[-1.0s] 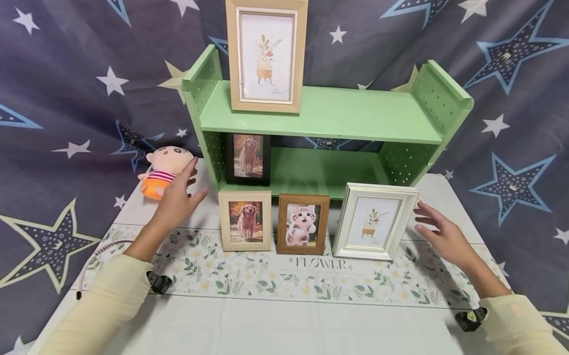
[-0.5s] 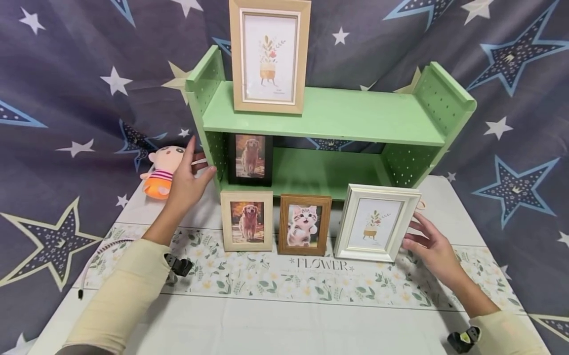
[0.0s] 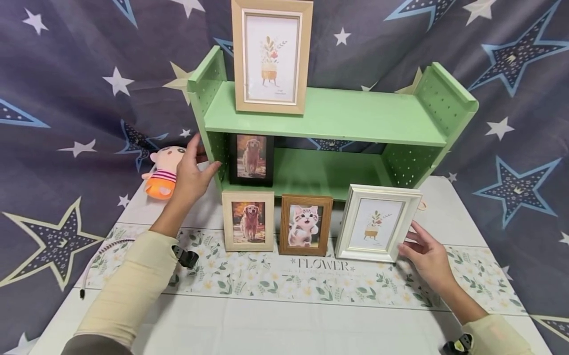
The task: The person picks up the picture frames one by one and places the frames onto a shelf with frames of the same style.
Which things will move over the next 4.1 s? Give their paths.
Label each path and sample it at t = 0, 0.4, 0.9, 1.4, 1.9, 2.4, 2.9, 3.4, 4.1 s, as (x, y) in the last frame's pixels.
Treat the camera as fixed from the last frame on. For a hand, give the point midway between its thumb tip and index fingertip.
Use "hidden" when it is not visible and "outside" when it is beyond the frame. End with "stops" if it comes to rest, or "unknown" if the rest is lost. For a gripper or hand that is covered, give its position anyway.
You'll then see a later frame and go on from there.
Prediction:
white picture frame with plant print: (378, 224) (377, 224) (378, 224) (376, 223) (387, 212) (406, 186) (436, 147) (444, 85) (394, 56)
right hand: (397, 232) (396, 234) (396, 235) (395, 234) (407, 225) (425, 203) (454, 172) (461, 118) (415, 80)

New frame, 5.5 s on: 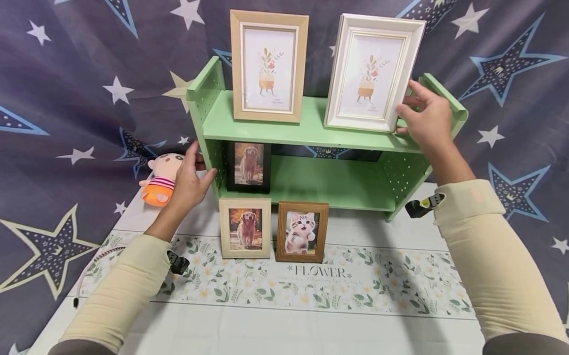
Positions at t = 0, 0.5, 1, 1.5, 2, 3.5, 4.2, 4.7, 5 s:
brown picture frame with kitten photo: (301, 232) (301, 232) (301, 232) (301, 232) (301, 232) (302, 232) (304, 224) (307, 214) (308, 202)
right hand: (393, 93) (405, 116) (383, 161) (349, 196) (327, 223) (317, 234) (321, 228) (325, 218) (325, 207)

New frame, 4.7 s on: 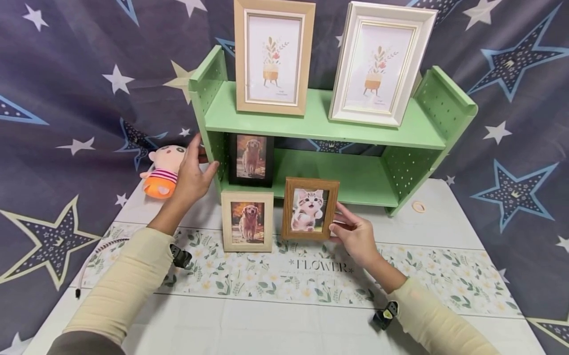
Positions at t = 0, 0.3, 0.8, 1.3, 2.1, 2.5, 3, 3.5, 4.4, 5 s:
brown picture frame with kitten photo: (309, 209) (311, 197) (309, 179) (307, 171) stops
right hand: (327, 214) (328, 203) (325, 186) (322, 177) (320, 172) (321, 173) (325, 181) (311, 194) (269, 216) (266, 217)

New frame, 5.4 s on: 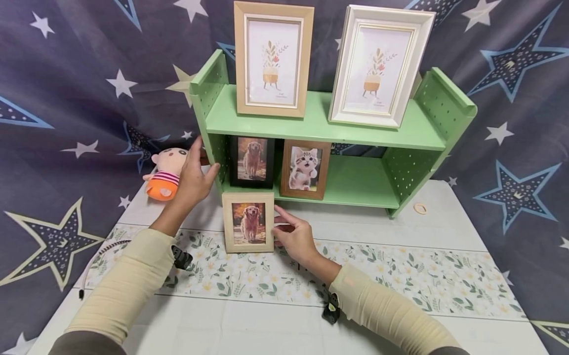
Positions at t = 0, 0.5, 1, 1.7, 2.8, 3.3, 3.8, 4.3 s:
beige picture frame with dog photo: (249, 223) (251, 222) (263, 217) (295, 210) (349, 190) (360, 181) (360, 178) (360, 176)
right hand: (267, 216) (270, 217) (282, 213) (314, 207) (367, 188) (377, 180) (377, 176) (376, 174)

